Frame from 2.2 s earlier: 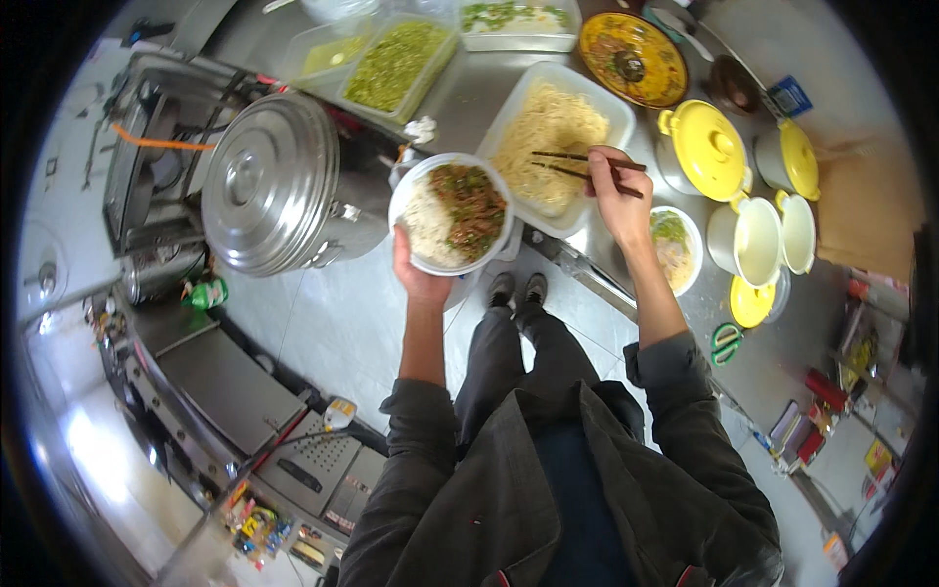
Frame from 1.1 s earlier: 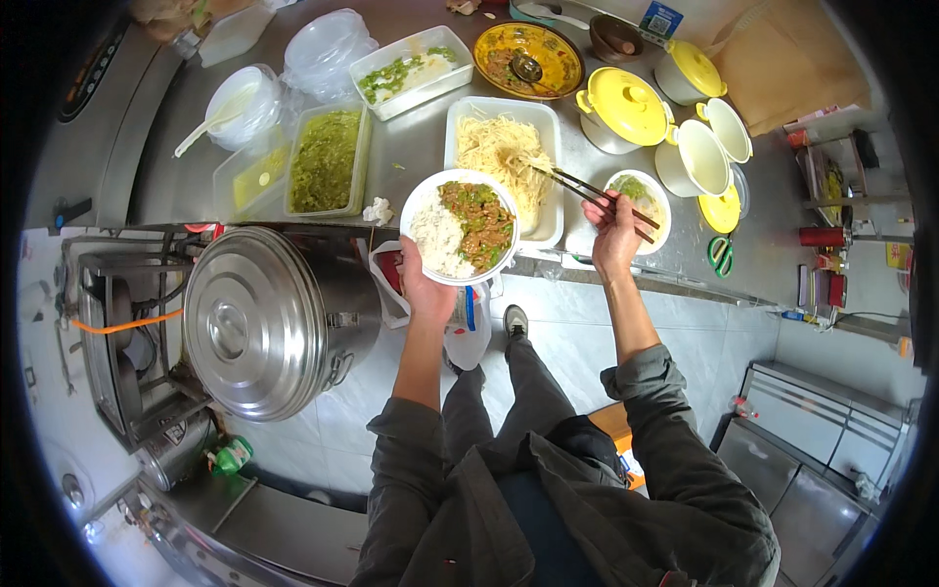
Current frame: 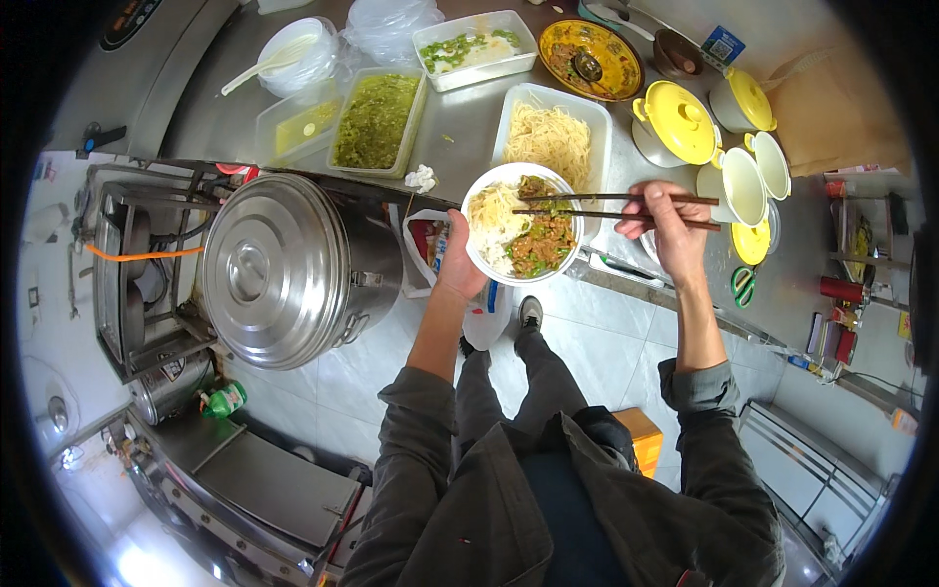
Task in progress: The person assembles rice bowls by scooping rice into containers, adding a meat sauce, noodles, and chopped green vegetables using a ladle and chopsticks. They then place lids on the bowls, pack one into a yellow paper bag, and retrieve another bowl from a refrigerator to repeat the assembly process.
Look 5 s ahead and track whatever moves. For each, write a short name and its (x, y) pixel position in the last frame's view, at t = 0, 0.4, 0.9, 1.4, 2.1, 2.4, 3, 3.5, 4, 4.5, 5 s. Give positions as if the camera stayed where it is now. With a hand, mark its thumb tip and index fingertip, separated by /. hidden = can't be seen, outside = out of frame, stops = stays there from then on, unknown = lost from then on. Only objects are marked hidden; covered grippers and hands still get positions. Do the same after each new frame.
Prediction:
white takeaway bowl of rice and meat: (521, 223) (519, 220) (503, 210) (459, 207) (384, 231) (373, 227) (364, 200) (361, 193) (360, 204) (355, 212) (350, 220)
pair of dark chopsticks: (616, 208) (605, 203) (544, 221) (504, 201) (411, 123) (428, 134) (437, 112) (355, 213) (403, 151) (424, 131) (438, 137)
left hand: (448, 208)/(494, 198) (446, 206)/(492, 196) (429, 207)/(472, 191) (387, 214)/(430, 189) (323, 254)/(353, 224) (315, 251)/(346, 220) (311, 228)/(338, 195) (308, 225)/(337, 188) (309, 237)/(333, 201) unknown
right hand: (648, 188)/(629, 190) (643, 188)/(623, 188) (591, 205)/(572, 204) (562, 182)/(547, 181) (424, 111)/(422, 118) (451, 120)/(439, 125) (473, 102)/(458, 107) (409, 200)/(403, 195) (454, 132)/(441, 136) (452, 117)/(440, 124) (466, 124)/(454, 129)

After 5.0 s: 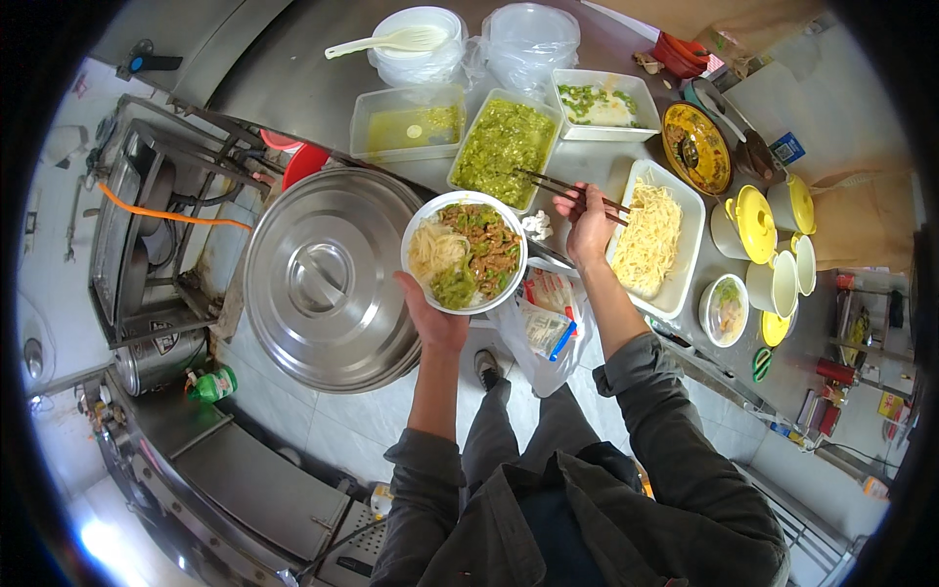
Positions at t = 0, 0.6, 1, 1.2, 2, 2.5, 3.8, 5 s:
white takeaway bowl of rice and meat: (464, 252) (486, 219) (488, 230) (497, 240) (509, 274) (589, 354) (726, 353) (739, 354)
pair of dark chopsticks: (575, 194) (595, 242) (575, 285) (587, 301) (679, 311) (673, 289) (663, 296) (663, 296)
clear plastic lid: (795, 319) (795, 319) (795, 319) (795, 319) (795, 319) (795, 319) (798, 318) (745, 355)
left hand: (395, 274)/(429, 239) (413, 234)/(455, 204) (413, 245)/(455, 213) (420, 252)/(463, 220) (429, 284)/(473, 251) (538, 341)/(576, 321) (706, 376)/(704, 372) (718, 357)/(711, 351)
right hand: (591, 184)/(576, 185) (626, 223)/(598, 219) (619, 276)/(595, 262) (624, 289)/(601, 278) (712, 317)/(694, 307) (683, 297)/(678, 303) (804, 338)/(805, 335) (759, 340)/(756, 339)

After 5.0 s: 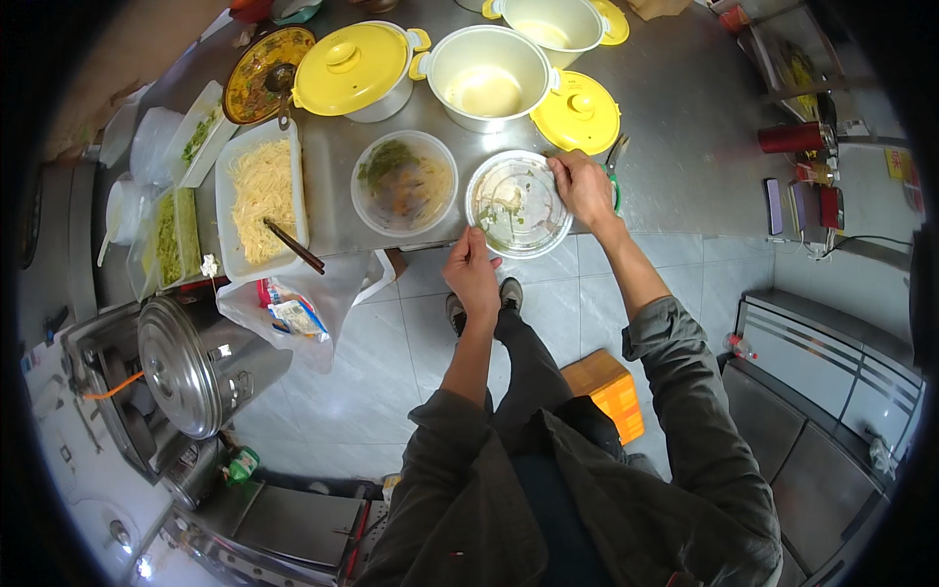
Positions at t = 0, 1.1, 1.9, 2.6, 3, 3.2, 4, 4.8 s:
white takeaway bowl of rice and meat: (518, 205) (699, 197) (724, 182) (727, 181) (738, 185) stops
clear plastic lid: (518, 203) (703, 196) (726, 181) (728, 180) (737, 184) stops
left hand: (476, 232)/(477, 225) (663, 174)/(658, 145) (709, 191)/(710, 150) (709, 214)/(715, 183) (711, 188)/(696, 131) (706, 201)/(701, 147) (741, 151)/(730, 135) unknown
right hand: (556, 163)/(557, 162) (711, 179)/(683, 189) (803, 225)/(816, 211) (799, 220)/(813, 208) (800, 219)/(810, 204) (805, 227)/(819, 217) (715, 188)/(719, 193) (727, 222)/(728, 221)

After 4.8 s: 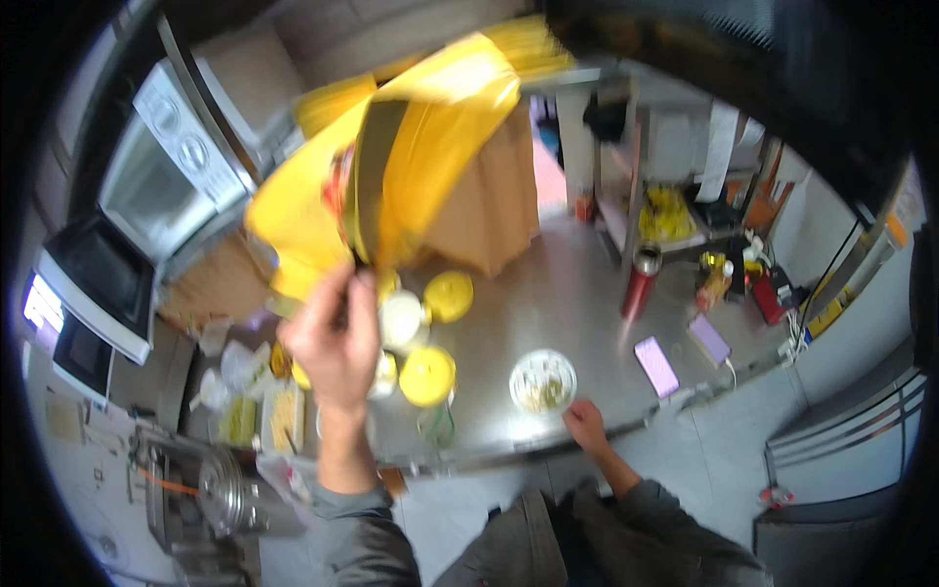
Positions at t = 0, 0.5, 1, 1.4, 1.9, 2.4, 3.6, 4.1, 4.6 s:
white takeaway bowl of rice and meat: (543, 383) (543, 383) (530, 369) (533, 384) (529, 396) (512, 412) (525, 372) stops
clear plastic lid: (543, 382) (543, 382) (530, 366) (534, 382) (530, 394) (512, 413) (525, 371) stops
yellow takeaway bag with black handles: (384, 161) (500, 476) (482, 394) (494, 386) (495, 364) (513, 365) (528, 372) (529, 367) (530, 364)
yellow and black utensil packet: hidden hidden hidden hidden hidden hidden hidden (658, 207) (684, 216)
left hand: (378, 283)/(368, 271) (474, 465)/(487, 481) (478, 375)/(465, 379) (519, 365)/(514, 371) (496, 404)/(491, 380) (491, 402)/(482, 378) (488, 358)/(484, 367) (483, 359)/(479, 357) (490, 348)/(486, 350)
right hand: (560, 417)/(566, 416) (531, 472)/(532, 473) (547, 366)/(551, 381) (536, 395)/(542, 398) (541, 394)/(535, 405) (542, 401)/(534, 405) (582, 371)/(581, 389) (650, 223)/(655, 218) (693, 236)/(689, 235)

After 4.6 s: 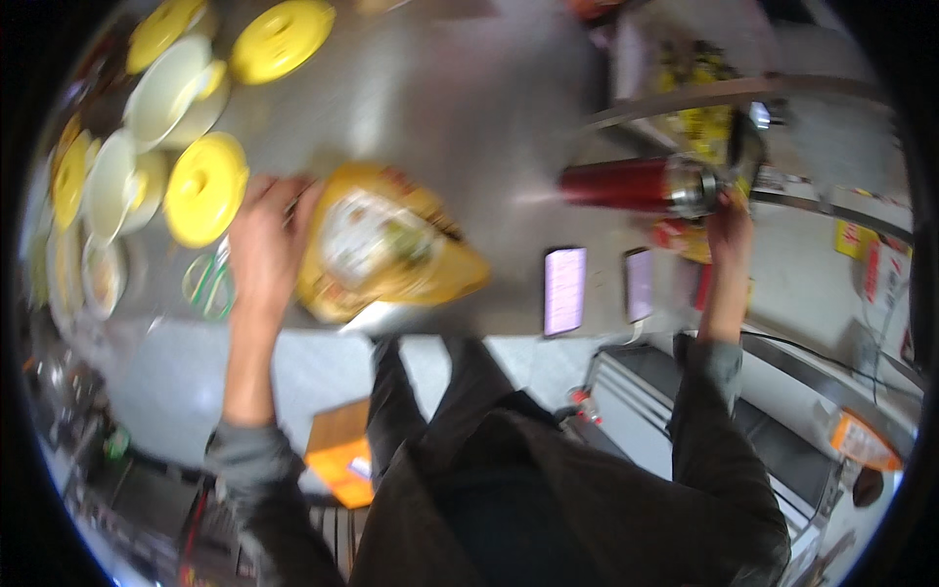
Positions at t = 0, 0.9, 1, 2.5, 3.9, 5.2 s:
yellow takeaway bag with black handles: (384, 245) (400, 236) (405, 233) (341, 280) (350, 237) (351, 247)
yellow and black utensil packet: (744, 164) (387, 198) (395, 191) hidden hidden hidden
left hand: (313, 190)/(305, 189) (363, 172)/(341, 166) (365, 170)/(340, 163) (312, 261)/(309, 268) (273, 209)/(273, 224) (548, 346)/(555, 329)
right hand: (731, 192)/(729, 187) (411, 245)/(413, 226) (411, 239)/(412, 221) (301, 298)/(286, 230) (415, 251)/(411, 250) (546, 346)/(555, 338)

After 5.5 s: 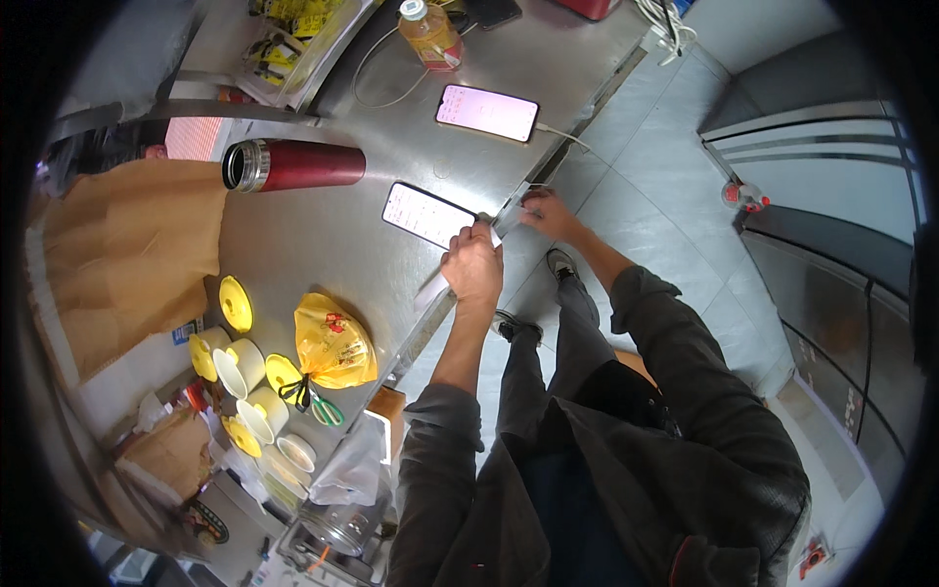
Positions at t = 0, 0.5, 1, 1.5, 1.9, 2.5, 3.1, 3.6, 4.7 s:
white paper receipt: (437, 285) (479, 309) (412, 450) (384, 486) (363, 487) (251, 431) (285, 431) (296, 422) (275, 427)
small white tape strip: (508, 219) (495, 211) (445, 279) (410, 288) (386, 296) (308, 372) (311, 347) (317, 338) hidden
left hand: (495, 245)/(481, 231) (494, 234)/(491, 234) (416, 308)/(440, 302) (322, 366)/(353, 362) (358, 377)/(336, 383) (285, 367)/(291, 377) (291, 368)/(292, 359) (286, 357)/(293, 346) (294, 368)/(297, 367)
right hand: (519, 222)/(518, 211) (526, 215)/(527, 193) (447, 270)/(445, 268) (424, 276)/(413, 272) (394, 295)/(386, 292) (315, 371)/(311, 368) (304, 353)/(311, 348) (306, 350)/(311, 348) (337, 361)/(317, 350)

